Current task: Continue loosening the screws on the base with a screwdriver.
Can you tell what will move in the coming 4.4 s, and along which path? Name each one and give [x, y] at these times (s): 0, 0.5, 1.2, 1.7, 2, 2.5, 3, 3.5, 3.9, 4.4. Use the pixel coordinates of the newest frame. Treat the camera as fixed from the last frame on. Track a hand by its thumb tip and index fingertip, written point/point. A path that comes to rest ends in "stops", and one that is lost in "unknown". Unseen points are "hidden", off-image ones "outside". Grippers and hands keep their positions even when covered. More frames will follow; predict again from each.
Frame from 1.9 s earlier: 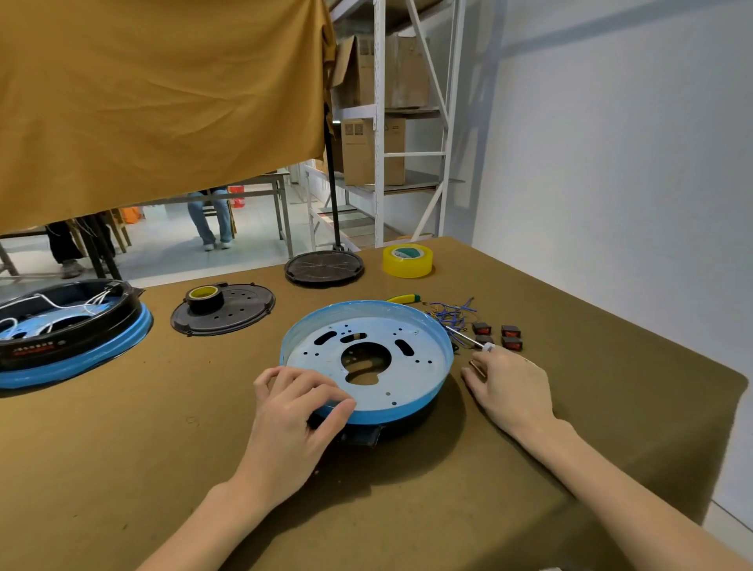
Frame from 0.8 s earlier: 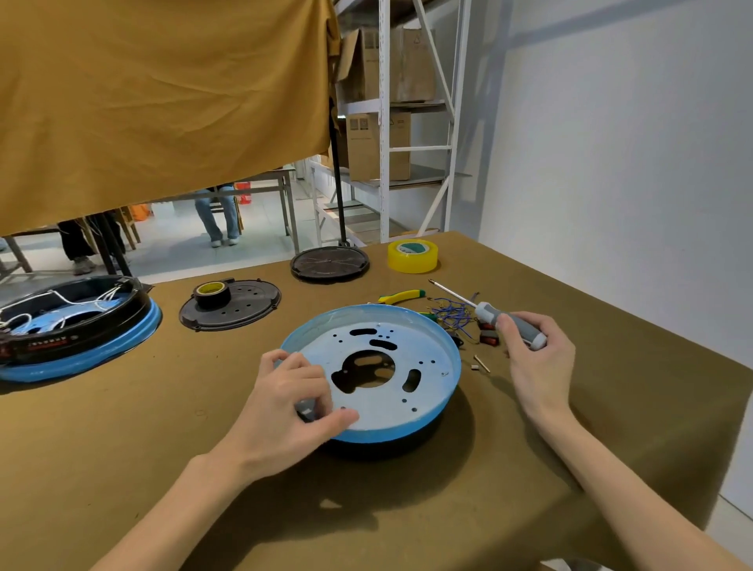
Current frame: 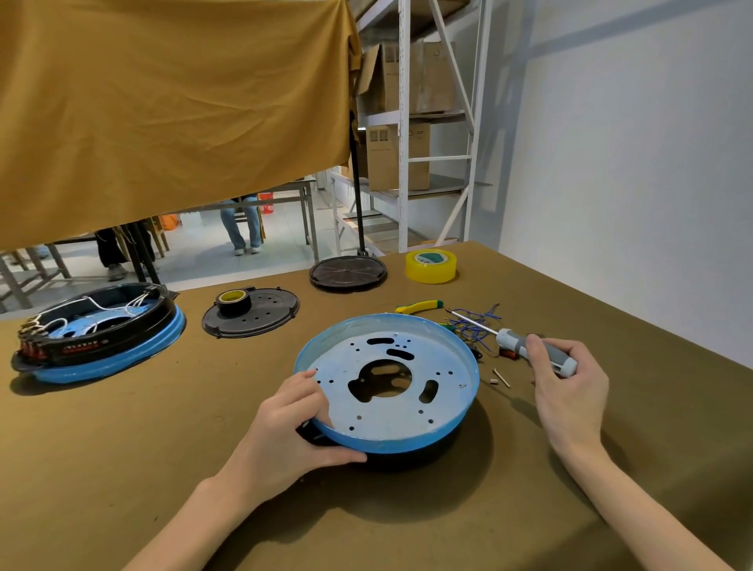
blue and black round base: [386, 384] [389, 370] [397, 388] [408, 391] [417, 391] [402, 331] [426, 337] [456, 339] [453, 339] [432, 340]
grey-handled screwdriver: [509, 340] [481, 325] [413, 351] [445, 346] [461, 319] [478, 260] [444, 231] [492, 252] [510, 265] [457, 270]
left hand: [360, 447]/[325, 428] [326, 414]/[331, 395] [318, 377]/[318, 361] [307, 413]/[335, 393] [340, 422]/[352, 402] [373, 341]/[369, 339] [369, 260]/[372, 301] [433, 322]/[427, 290] [434, 319]/[447, 246] [361, 351]/[335, 283]
right hand: [532, 337]/[534, 342] [514, 327]/[513, 322] [440, 335]/[441, 337] [480, 324]/[477, 339] [497, 295]/[491, 312] [527, 237]/[518, 255] [483, 201]/[478, 219] [530, 232]/[520, 254] [544, 240]/[530, 261] [517, 239]/[512, 249]

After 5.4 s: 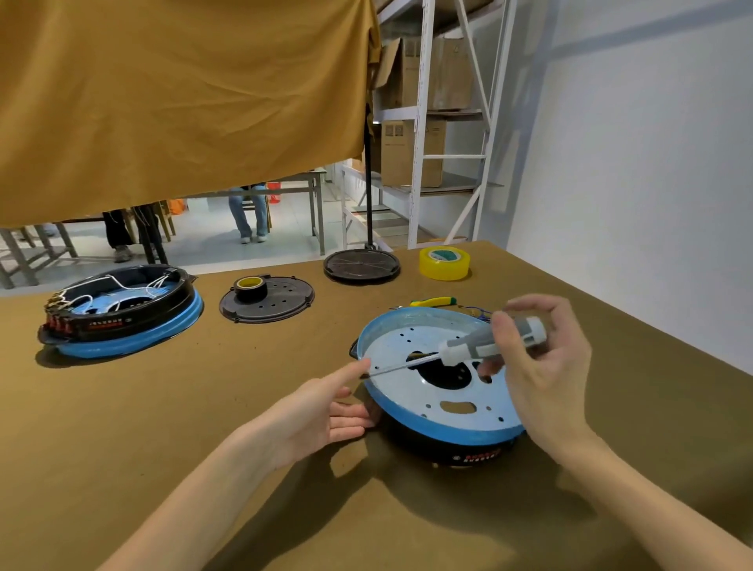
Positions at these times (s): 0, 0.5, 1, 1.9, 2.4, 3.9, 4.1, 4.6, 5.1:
blue and black round base: [445, 381] [448, 382] [449, 385] [451, 388] [449, 393] [458, 400] [460, 401] [453, 394] [464, 408]
grey-handled screwdriver: [454, 352] [422, 305] [407, 311] [401, 313] [381, 315] [389, 322] stops
left hand: [373, 360]/[359, 383] [377, 380]/[367, 400] [374, 380]/[368, 404] [372, 380]/[368, 404] [371, 381]/[367, 404] [371, 386]/[368, 409] [373, 385]/[368, 410] [372, 386]/[369, 414] [373, 392]/[370, 418]
right hand: [498, 312]/[509, 306] [439, 248]/[450, 245] [416, 256]/[431, 250] [409, 260]/[423, 251] [369, 258]/[394, 250] [350, 244]/[407, 254] [355, 267]/[411, 278] [371, 299]/[371, 288] [351, 297]/[394, 279]

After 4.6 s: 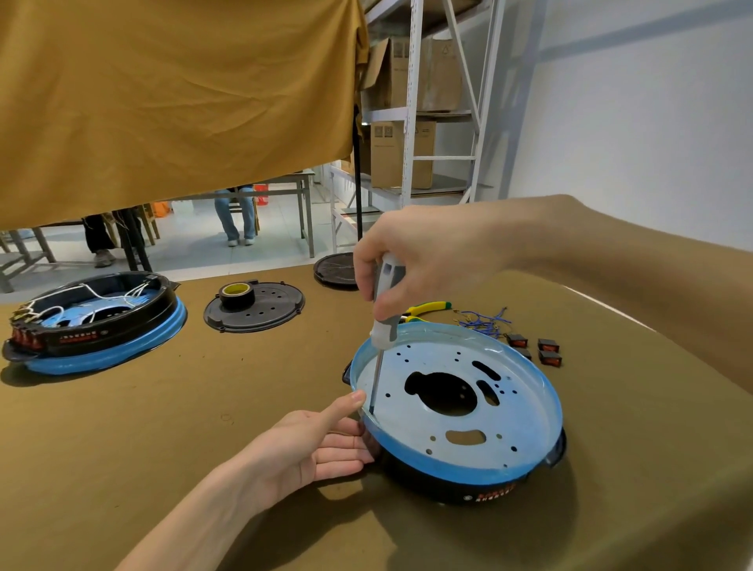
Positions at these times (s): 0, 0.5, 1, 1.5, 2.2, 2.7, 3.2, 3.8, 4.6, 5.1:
blue and black round base: [454, 407] [466, 423] [478, 442] stops
left hand: [368, 402]/[365, 430] [370, 409]/[366, 434] [372, 409]/[370, 441] stops
right hand: [367, 311]/[367, 299] [346, 309]/[390, 288] [343, 321]/[355, 287] [336, 300]/[373, 278] [382, 331]/[357, 296] [377, 322]/[359, 294] [375, 335]/[354, 297] [350, 296]/[396, 283] [342, 292]/[384, 273] [344, 290]/[384, 290]

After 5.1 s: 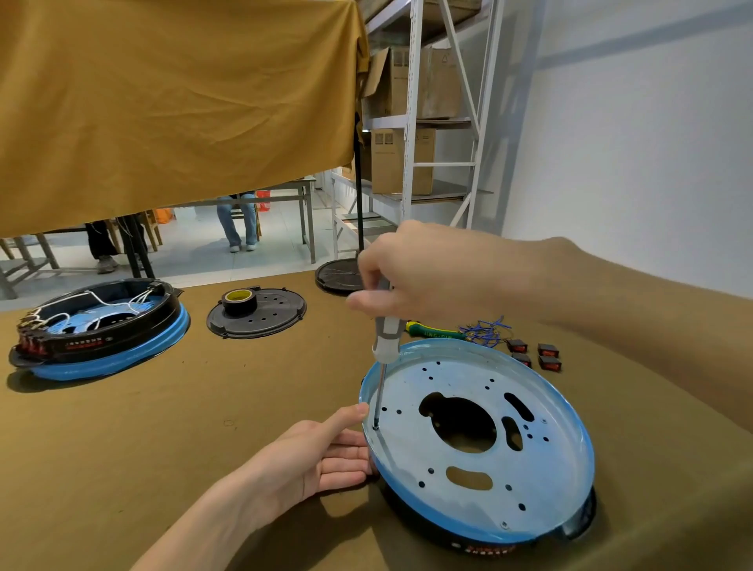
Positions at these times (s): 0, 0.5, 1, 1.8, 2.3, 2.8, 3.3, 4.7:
grey-handled screwdriver: [386, 347] [379, 353] [384, 346] [406, 343] [383, 345] [399, 340] [382, 340] [377, 346]
left hand: [375, 417]/[373, 448] [375, 417]/[373, 449] [376, 412]/[374, 446] [375, 435]/[372, 447] [373, 439]/[374, 450] [381, 410]/[379, 449] [373, 394]/[379, 450] [370, 402]/[375, 452]
right hand: [346, 297]/[384, 297] [377, 342]/[348, 311] [371, 329]/[352, 302] [403, 328]/[379, 298] [346, 330]/[367, 303] [366, 312]/[403, 300] [345, 313]/[365, 297] [378, 336]/[358, 319]

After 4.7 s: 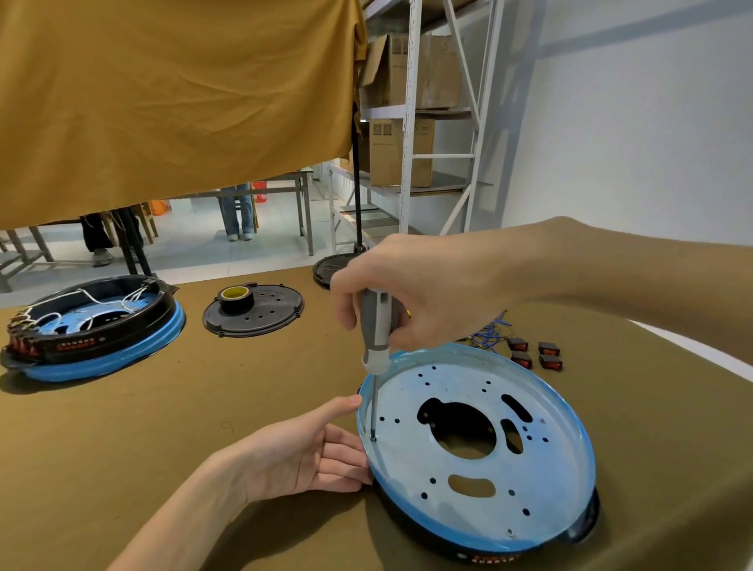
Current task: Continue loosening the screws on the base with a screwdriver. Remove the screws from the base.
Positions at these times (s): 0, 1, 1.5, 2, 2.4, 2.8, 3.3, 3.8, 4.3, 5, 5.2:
blue and black round base: [475, 447] [475, 448] [474, 448] [471, 443] [455, 431] [448, 431] [453, 436] [458, 436] stops
grey-handled screwdriver: [376, 358] [381, 359] [385, 359] [443, 335] [512, 333] [541, 382] [533, 375] stops
long silver screw: [373, 439] [373, 439] [373, 439] [373, 439] [373, 439] [373, 439] [373, 439] [373, 439] [373, 439] [349, 419] [348, 417]
left hand: [369, 406]/[374, 456] [367, 404]/[373, 454] [369, 402]/[373, 452] [376, 421]/[374, 445] [358, 393]/[369, 417] [356, 392]/[367, 415] [356, 379]/[376, 420] [355, 385]/[367, 424] stops
right hand: [377, 343]/[357, 325] [331, 345]/[376, 311] [358, 339]/[358, 318] [434, 330]/[449, 323] [527, 343]/[517, 341] [512, 387]/[522, 371] [401, 383]/[392, 381] [350, 405]/[346, 408] [364, 377]/[355, 376] [358, 401]/[352, 403] [360, 401]/[353, 401]

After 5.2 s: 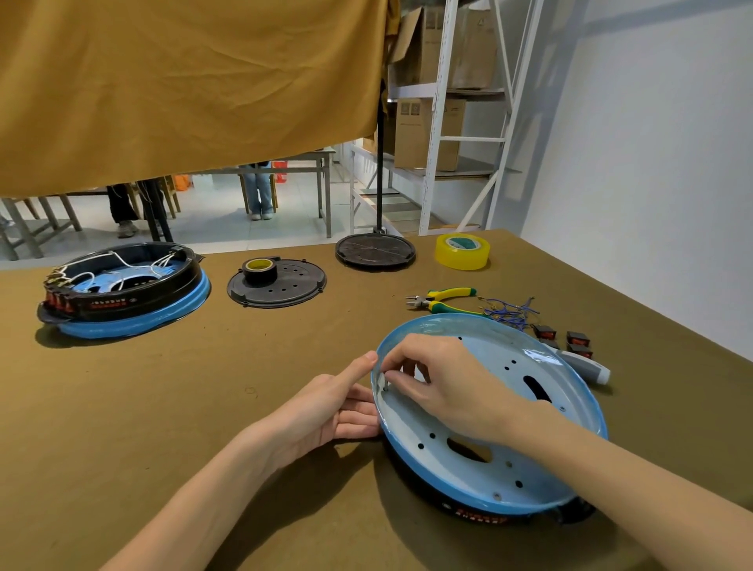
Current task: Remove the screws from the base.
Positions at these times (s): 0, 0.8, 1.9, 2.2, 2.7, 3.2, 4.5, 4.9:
blue and black round base: [488, 416] [488, 415] [482, 419] [490, 414] [509, 393] [487, 341] [449, 367] [459, 359]
long silver screw: [384, 384] [385, 393] [401, 397] [397, 369] [445, 317] [497, 279] [439, 409] [455, 362]
left hand: [383, 360]/[387, 403] [381, 356]/[386, 401] [349, 376]/[354, 374] [370, 368]/[396, 363] [420, 361]/[412, 355] [445, 323]/[441, 330] [330, 367]/[346, 363] [340, 371]/[348, 358]
right hand: [387, 374]/[380, 374] [383, 381]/[384, 381] [398, 364]/[407, 377] [401, 347]/[410, 361] [454, 296]/[447, 314] [511, 264]/[519, 276] [436, 394]/[458, 404] [461, 349]/[469, 343]

